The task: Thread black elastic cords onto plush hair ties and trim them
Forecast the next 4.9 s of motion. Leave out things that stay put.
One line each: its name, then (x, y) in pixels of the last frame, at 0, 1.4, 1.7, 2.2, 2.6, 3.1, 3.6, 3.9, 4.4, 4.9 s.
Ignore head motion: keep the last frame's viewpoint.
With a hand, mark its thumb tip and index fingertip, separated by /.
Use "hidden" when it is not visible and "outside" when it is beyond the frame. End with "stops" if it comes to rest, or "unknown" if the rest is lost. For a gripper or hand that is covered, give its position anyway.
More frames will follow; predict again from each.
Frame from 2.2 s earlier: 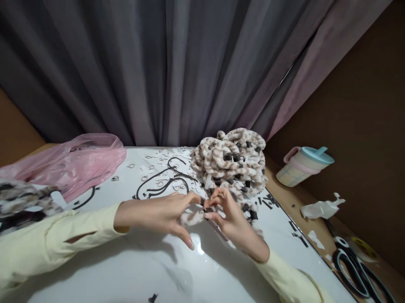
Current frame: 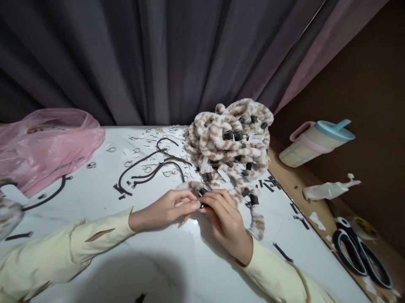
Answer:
spotted plush hair tie: (188, 202) (182, 189) (182, 189) (178, 191) (180, 195) (178, 189) (175, 224) (175, 227) (175, 224) (172, 224)
left hand: (200, 203)/(195, 212) (193, 209)/(197, 210) (195, 215)/(194, 214) (191, 223)/(197, 219) (193, 233)/(198, 224) (191, 218)/(193, 215) (202, 209)/(203, 222) (205, 217)/(208, 218) (205, 209)/(205, 213) (204, 206)/(204, 210)
right hand: (207, 207)/(199, 203) (211, 205)/(205, 210) (208, 205)/(205, 210) (199, 207)/(200, 206) (203, 220)/(198, 214) (202, 213)/(198, 212) (207, 219)/(199, 208) (205, 219)/(200, 203) (202, 214)/(194, 199) (203, 212)/(203, 192)

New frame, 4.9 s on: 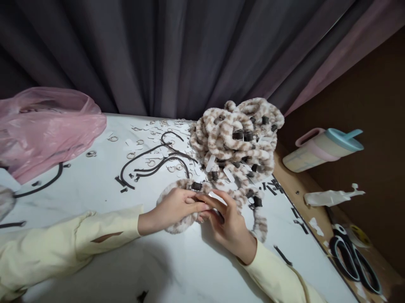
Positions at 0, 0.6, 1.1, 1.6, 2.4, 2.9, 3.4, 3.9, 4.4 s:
spotted plush hair tie: (177, 222) (178, 222) (180, 220) (185, 208) (186, 212) (184, 212) (181, 211) (185, 202) (186, 201)
left hand: (211, 206)/(209, 210) (211, 209)/(210, 209) (210, 211)/(207, 215) (206, 206)/(199, 208) (208, 207)/(196, 221) (205, 202)/(189, 213) (204, 196)/(187, 207) (203, 200)/(192, 210) (203, 199)/(196, 210)
right hand: (209, 212)/(212, 191) (210, 210)/(212, 190) (209, 210)/(213, 198) (211, 205)/(206, 199) (208, 206)/(205, 204) (209, 206)/(203, 201) (204, 208)/(205, 201) (217, 208)/(207, 218) (220, 209)/(209, 217)

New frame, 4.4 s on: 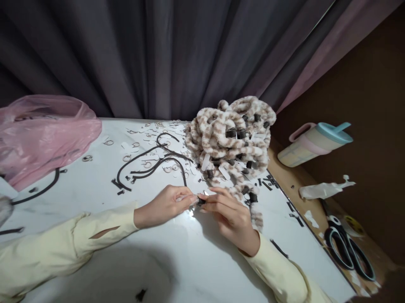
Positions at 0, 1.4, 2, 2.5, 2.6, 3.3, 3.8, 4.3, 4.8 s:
spotted plush hair tie: (182, 199) (171, 197) (169, 199) (181, 215) (182, 215) (182, 213) (181, 215) (181, 216) (204, 177)
left hand: (198, 197)/(192, 208) (192, 223)/(194, 224) (193, 230)/(196, 223) (207, 212)/(205, 218) (213, 213)/(209, 221) (212, 209)/(214, 209) (216, 204)/(209, 217) (217, 209)/(209, 213) (219, 187)/(203, 191)
right hand: (215, 206)/(204, 214) (198, 213)/(199, 211) (200, 224)/(199, 219) (212, 208)/(204, 209) (212, 210)/(204, 211) (213, 209)/(205, 187) (210, 210)/(205, 186) (208, 211)/(206, 185) (194, 212)/(197, 218)

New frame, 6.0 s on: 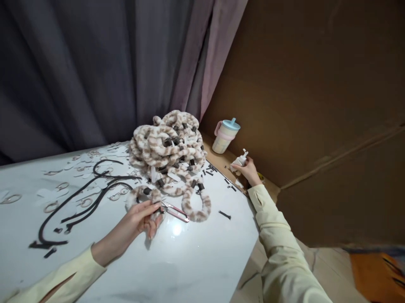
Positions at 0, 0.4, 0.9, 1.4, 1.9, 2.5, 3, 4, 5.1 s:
spotted plush hair tie: (143, 197) (145, 199) (137, 195) (133, 194) (135, 193) stops
small white glue bottle: hidden (243, 159) (195, 195) (179, 207) stops
left hand: (162, 203)/(159, 212) (161, 206)/(156, 216) (158, 202)/(146, 210) (157, 202)/(149, 210) (157, 202)/(153, 209) stops

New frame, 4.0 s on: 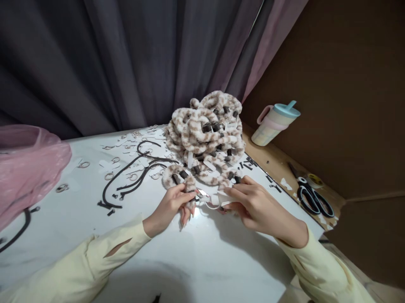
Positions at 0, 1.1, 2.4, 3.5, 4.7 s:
small white glue bottle: (223, 199) (223, 199) (223, 198) (249, 187) (287, 158)
right hand: (231, 199)/(229, 203) (231, 204)/(227, 202) (230, 203)/(225, 202) (249, 191)/(246, 185) (279, 169)/(286, 169)

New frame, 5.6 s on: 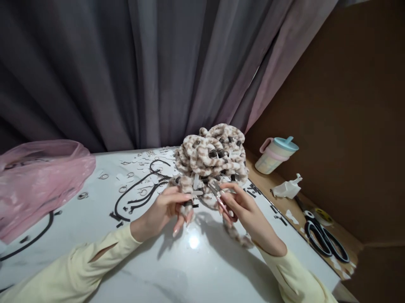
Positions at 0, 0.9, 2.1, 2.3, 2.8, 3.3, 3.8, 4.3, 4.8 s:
spotted plush hair tie: (184, 189) (187, 198) (176, 183) (174, 184) (169, 182) (171, 176) (164, 181) (170, 173) (167, 170)
pink-handled thread snips: (220, 197) (212, 213) (209, 212) (205, 210) (196, 201) (191, 195) (184, 195) (194, 192) (197, 192)
left hand: (193, 197)/(190, 207) (189, 193)/(194, 204) (199, 192)/(195, 196) (198, 192)/(190, 198) (193, 184)/(183, 193) (185, 174)/(183, 185) (182, 179)/(179, 190) (189, 174)/(177, 186) (185, 170)/(182, 179)
right hand: (223, 190)/(220, 197) (208, 226)/(219, 220) (211, 218)/(222, 226) (210, 216)/(214, 220) (201, 207)/(207, 214) (192, 199)/(204, 206) (193, 206)/(189, 207) (192, 192)/(198, 200) (196, 193)/(210, 201)

